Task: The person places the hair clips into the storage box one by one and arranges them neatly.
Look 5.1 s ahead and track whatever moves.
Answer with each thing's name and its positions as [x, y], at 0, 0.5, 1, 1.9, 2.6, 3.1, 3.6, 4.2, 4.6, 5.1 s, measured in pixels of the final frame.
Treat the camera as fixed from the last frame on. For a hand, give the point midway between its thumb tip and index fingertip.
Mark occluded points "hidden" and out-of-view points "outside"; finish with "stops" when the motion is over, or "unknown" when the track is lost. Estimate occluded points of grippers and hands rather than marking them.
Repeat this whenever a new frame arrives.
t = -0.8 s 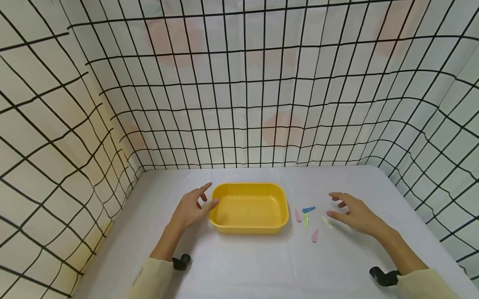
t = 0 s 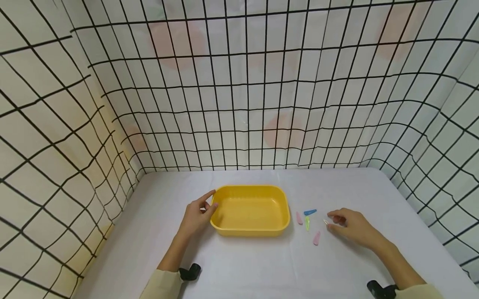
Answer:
white hair clip: [326, 223] [328, 224] [327, 224] [325, 220] [309, 205] [291, 198] [269, 201] [251, 201] [236, 206] [227, 211]
right hand: [330, 221] [331, 226] [332, 227] [328, 221] [313, 207] [295, 200] [273, 202] [255, 201] [240, 206] [231, 212]

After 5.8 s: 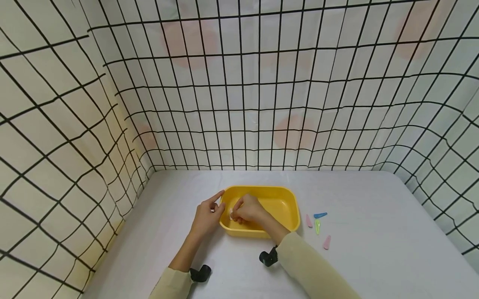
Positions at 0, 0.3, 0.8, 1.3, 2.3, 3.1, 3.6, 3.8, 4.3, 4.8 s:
right hand: [236, 214] [238, 212] [251, 206] [272, 199] [320, 206] [329, 214] [323, 214] [324, 215] [325, 217] [329, 216]

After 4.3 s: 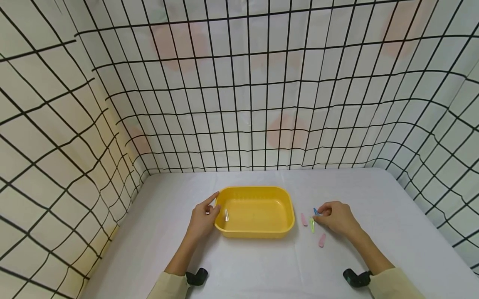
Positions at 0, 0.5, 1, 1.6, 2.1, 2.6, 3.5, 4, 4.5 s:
blue hair clip: [316, 212] [319, 211] [319, 209] [318, 206] [311, 200] [299, 195] [271, 198] [256, 203] [245, 207]
right hand: [319, 216] [322, 214] [323, 212] [321, 205] [315, 199] [303, 193] [276, 197] [259, 200] [249, 205]

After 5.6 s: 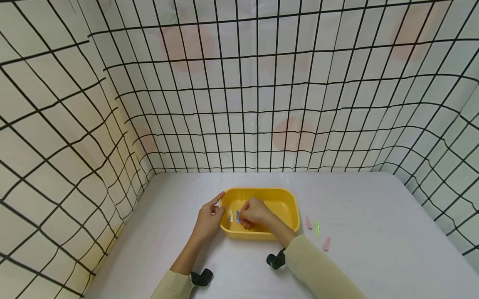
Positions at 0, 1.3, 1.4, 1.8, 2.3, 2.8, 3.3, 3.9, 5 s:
right hand: [243, 217] [274, 205] [278, 205] [297, 206] [316, 217] [325, 231] [329, 239] [327, 244] [338, 241]

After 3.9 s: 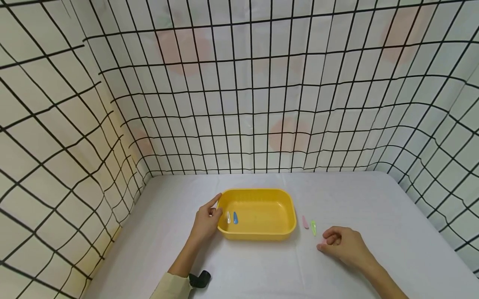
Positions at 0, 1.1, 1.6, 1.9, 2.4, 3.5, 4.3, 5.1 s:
pink hair clip: [324, 243] [330, 238] [326, 230] [322, 221] [309, 209] [277, 199] [252, 203] [244, 213]
right hand: [323, 243] [333, 239] [329, 228] [325, 219] [312, 206] [280, 197] [256, 201] [248, 212]

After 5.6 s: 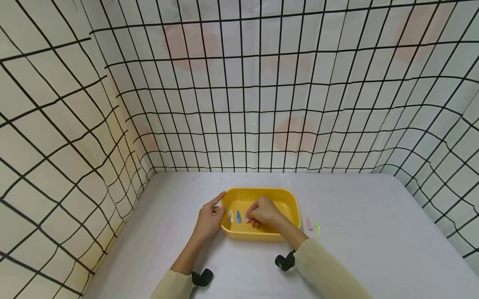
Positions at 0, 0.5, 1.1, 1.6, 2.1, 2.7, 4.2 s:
right hand: [251, 216] [251, 217] [257, 208] [273, 200] [293, 199] [313, 206] [320, 224]

